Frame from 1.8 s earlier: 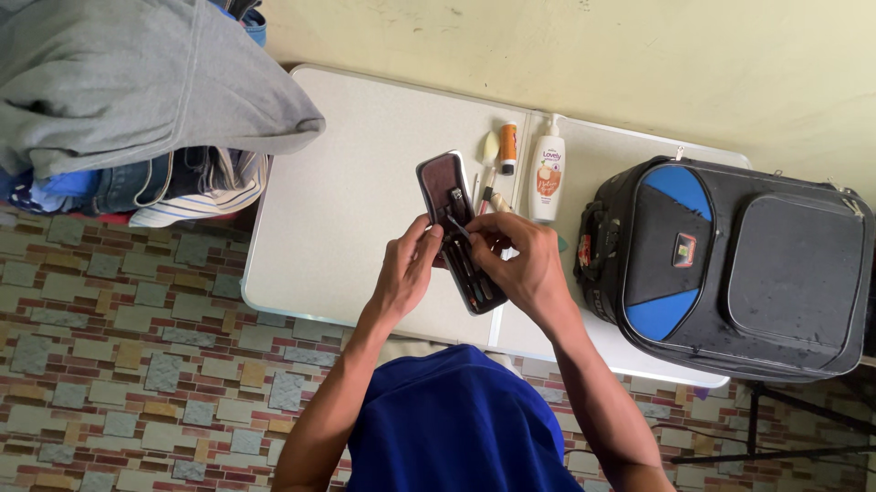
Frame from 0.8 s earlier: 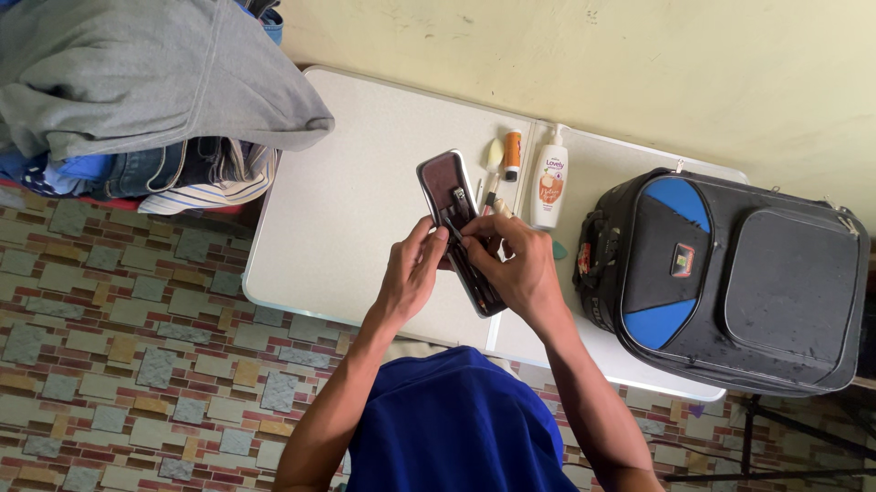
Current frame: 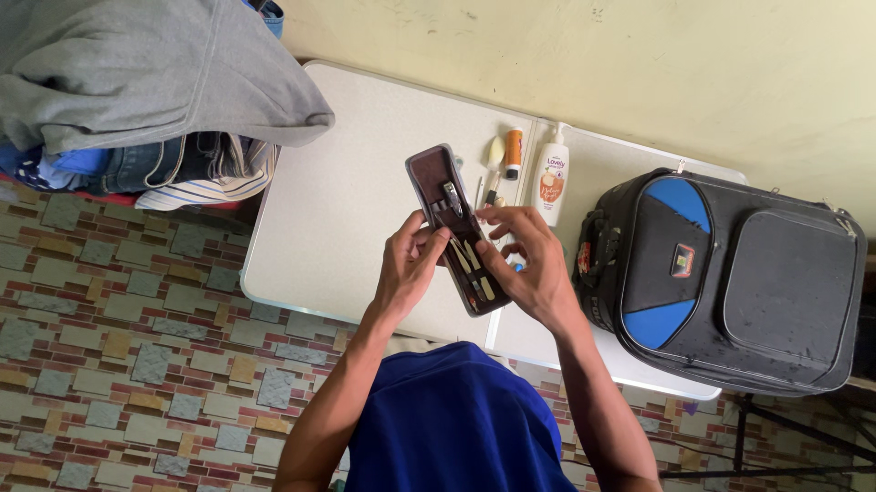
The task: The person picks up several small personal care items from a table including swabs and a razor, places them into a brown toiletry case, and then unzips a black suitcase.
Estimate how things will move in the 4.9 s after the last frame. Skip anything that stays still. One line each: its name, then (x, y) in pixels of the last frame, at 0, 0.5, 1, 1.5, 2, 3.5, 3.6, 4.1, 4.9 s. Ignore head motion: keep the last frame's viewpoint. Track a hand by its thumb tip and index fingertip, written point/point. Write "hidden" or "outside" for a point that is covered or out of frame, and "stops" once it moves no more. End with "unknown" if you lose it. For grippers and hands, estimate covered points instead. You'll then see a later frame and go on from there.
brown manicure case: (457, 231) (463, 232) (463, 235) (471, 232) (470, 224) (465, 275) (465, 275) (468, 272) (469, 263)
flat metal manicure tool: (457, 233) (456, 235) (459, 233) (465, 223) hidden hidden hidden hidden (473, 224)
left hand: (446, 229)/(448, 228) (451, 226)/(450, 234) (453, 226)/(452, 233) (456, 225)/(461, 230) (454, 217)/(461, 204) (472, 253)/(484, 246) (471, 249)/(486, 249) (466, 244)/(474, 255) (465, 241)/(465, 250)
right hand: (480, 245)/(480, 219) (469, 241)/(492, 223) (469, 238)/(489, 216) (480, 241)/(489, 229) (503, 243)/(507, 238) (496, 230)/(492, 218) (496, 228)/(490, 216) (500, 223)/(494, 224) (550, 212)/(530, 216)

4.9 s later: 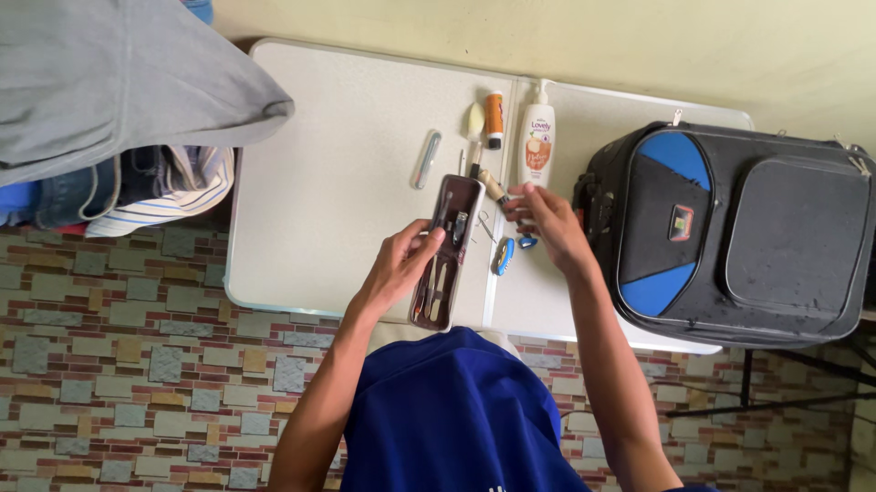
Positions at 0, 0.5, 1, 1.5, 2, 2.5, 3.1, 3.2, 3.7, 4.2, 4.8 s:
brown manicure case: (446, 253) (434, 239) (432, 243) (450, 230) (453, 222) (453, 224) (447, 235) (441, 234) (407, 231) (407, 235) (383, 194)
small metal scissors: (493, 221) (493, 221) (482, 221) (470, 175) (451, 163) (444, 175) (437, 188) (428, 187) (388, 192) (385, 196) (344, 159)
flat metal manicure tool: (446, 212) (421, 209) (415, 211) (438, 190) (440, 180) (439, 181) (434, 195) (425, 197) (386, 209) (385, 214) hidden
thin metal pick: (485, 234) (485, 234) (485, 234) hidden hidden hidden hidden hidden (460, 236) (462, 237) (461, 224)
left hand: (439, 232)/(442, 238) (427, 229)/(428, 230) (420, 230)/(421, 225) (442, 216)/(444, 216) (433, 207)/(447, 208) (431, 207)/(446, 203) (428, 218)/(443, 219) (425, 220)/(438, 219) (402, 228)/(399, 220) (403, 231)/(398, 224) (390, 209)/(371, 184)
right hand: (529, 188)/(509, 194) (495, 230)/(498, 222) (486, 226)/(490, 216) (480, 179)/(488, 149) (460, 168)/(459, 130) (456, 171)/(449, 138) (465, 157)/(459, 142) (480, 155)/(469, 147) (467, 243)/(471, 239) (466, 242)/(471, 240) (461, 231)/(459, 221)

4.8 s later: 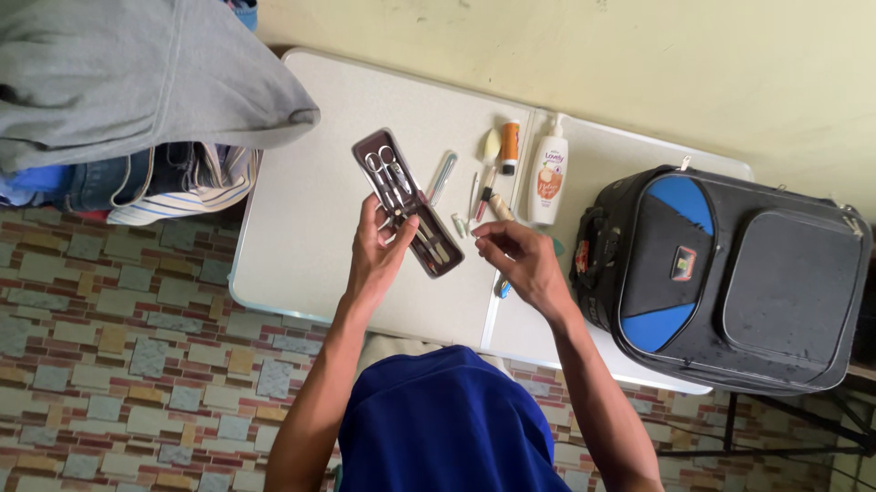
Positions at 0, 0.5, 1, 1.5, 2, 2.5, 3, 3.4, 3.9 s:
brown manicure case: (408, 204) (403, 179) (398, 180) (399, 179) (411, 183) (415, 187) (416, 187) (419, 189) (411, 194)
small metal scissors: (385, 168) (375, 146) (369, 146) (367, 144) (385, 145) (392, 149) (391, 150) (395, 151) (386, 159)
thin metal pick: (478, 239) (457, 226) (452, 225) (451, 225) (441, 221) (448, 222) (450, 219) (453, 220) hidden
left hand: (414, 218)/(397, 192) (417, 201)/(388, 166) (416, 201)/(390, 171) (402, 193)/(392, 173) (410, 197)/(405, 178) (416, 201)/(413, 188) (417, 202)/(414, 188) (419, 203)/(416, 188) (438, 210)/(412, 189)
right hand: (481, 245)/(479, 236) (473, 239)/(475, 227) (466, 237)/(469, 228) (465, 237)/(469, 227) (456, 240)/(474, 221) (461, 238)/(461, 228) (467, 237)/(465, 216) (467, 233)/(466, 220) (456, 241)/(461, 226)

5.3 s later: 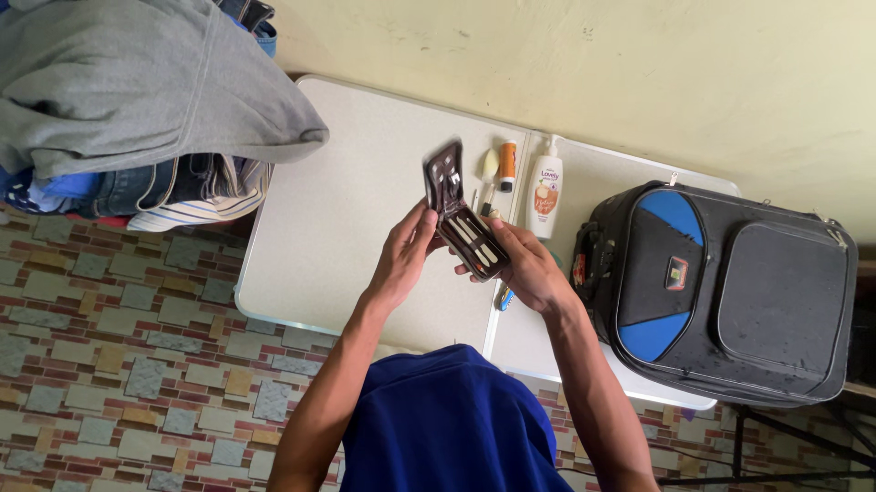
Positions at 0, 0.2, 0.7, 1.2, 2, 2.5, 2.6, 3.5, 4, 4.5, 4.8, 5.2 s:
brown manicure case: (458, 219) (474, 229) (466, 235) (477, 229) (470, 222) (446, 209) (450, 214) (458, 216) (471, 226) (483, 252) stops
small metal scissors: hidden hidden hidden hidden hidden (425, 162) (433, 166) (448, 171) hidden hidden hidden hidden
left hand: (428, 213)/(451, 197) (429, 220)/(449, 197) (447, 243)/(444, 202) (443, 224)/(438, 200) (427, 213)/(433, 196) (416, 207)/(417, 197) (421, 212)/(420, 200) (435, 217)/(432, 204) (437, 217)/(440, 200) (445, 230)/(463, 221) (447, 229)/(453, 215) (453, 225)/(449, 218)
right hand: (500, 219)/(463, 221) (511, 206)/(465, 216) (493, 218)/(459, 219) (532, 196)/(462, 208) (511, 204)/(461, 210) (489, 227)/(467, 204) (482, 228)/(471, 207) (462, 244)/(466, 236) (512, 192)/(483, 185) (484, 221)/(461, 206) (476, 238)/(467, 206) (477, 229)/(472, 212)

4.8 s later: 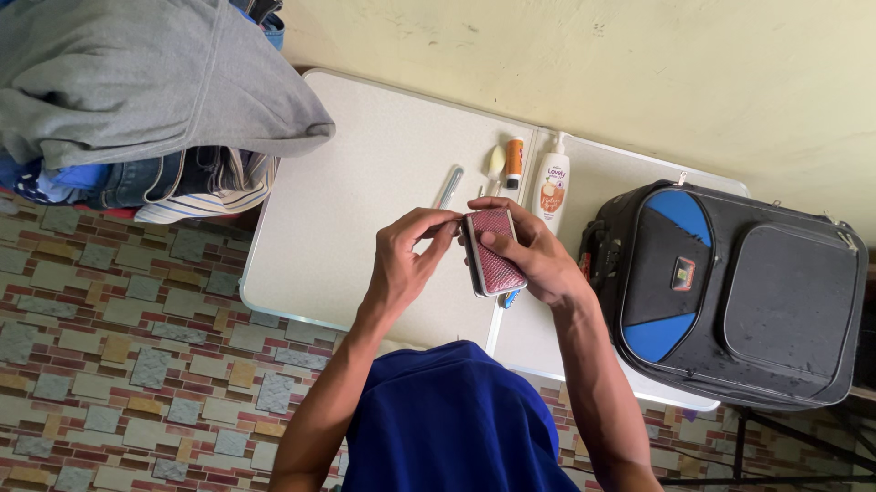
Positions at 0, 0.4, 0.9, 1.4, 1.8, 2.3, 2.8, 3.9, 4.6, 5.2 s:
brown manicure case: (495, 251) (495, 248) (506, 240) (514, 207) (492, 254) (495, 221) (485, 205) (429, 226) (416, 236) (436, 230)
left hand: (453, 228)/(459, 213) (458, 223)/(455, 216) (461, 221)/(460, 220) (477, 242)/(475, 238) (453, 225)/(449, 219) (461, 226)/(458, 223) (475, 250)/(475, 242) (403, 235)/(419, 228) (427, 262)/(408, 240) (439, 256)/(424, 228)
right hand: (482, 237)/(474, 204) (483, 228)/(478, 210) (500, 218)/(498, 198) (528, 183)/(531, 178) (488, 242)/(474, 232) (505, 198)/(489, 202) (505, 183)/(486, 191) (454, 232)/(459, 203) (436, 239)/(434, 221) (472, 263)/(468, 261)

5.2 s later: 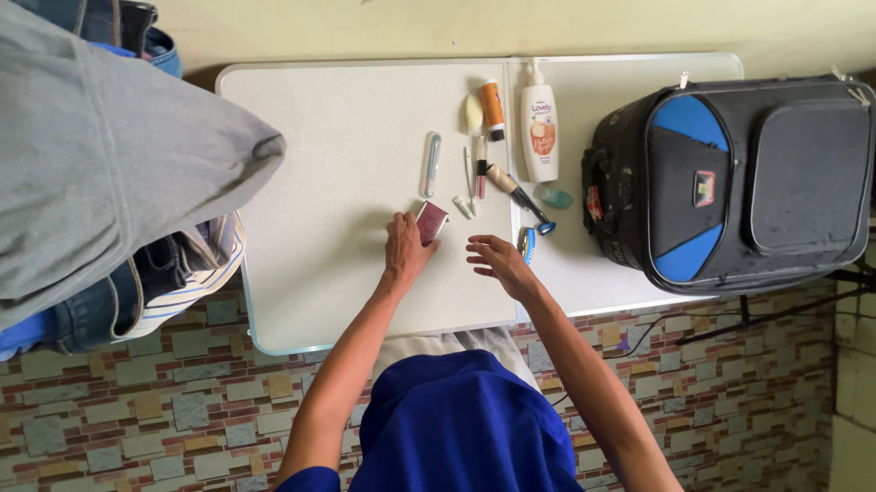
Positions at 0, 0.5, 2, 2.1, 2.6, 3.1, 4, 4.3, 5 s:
brown manicure case: (430, 221) (425, 245) stops
black and blue suitcase: (732, 187) (732, 187) (732, 187) (732, 187) (741, 195) (759, 200) (785, 219) (781, 224) (780, 198)
left hand: (439, 243)/(414, 220) (488, 254)/(479, 231) (770, 277)/(776, 266) (775, 275)/(778, 266) (799, 273)/(799, 267) (773, 318)/(813, 275) (845, 324)/(859, 313) (846, 332)/(865, 323) (811, 239)/(810, 226)
right hand: (477, 245)/(470, 241) (528, 249)/(515, 247) (792, 268)/(782, 262) (797, 268)/(788, 259) (808, 275)/(814, 264) (854, 277)/(863, 266) (861, 336)/(804, 315) (872, 295)/(839, 291) outside

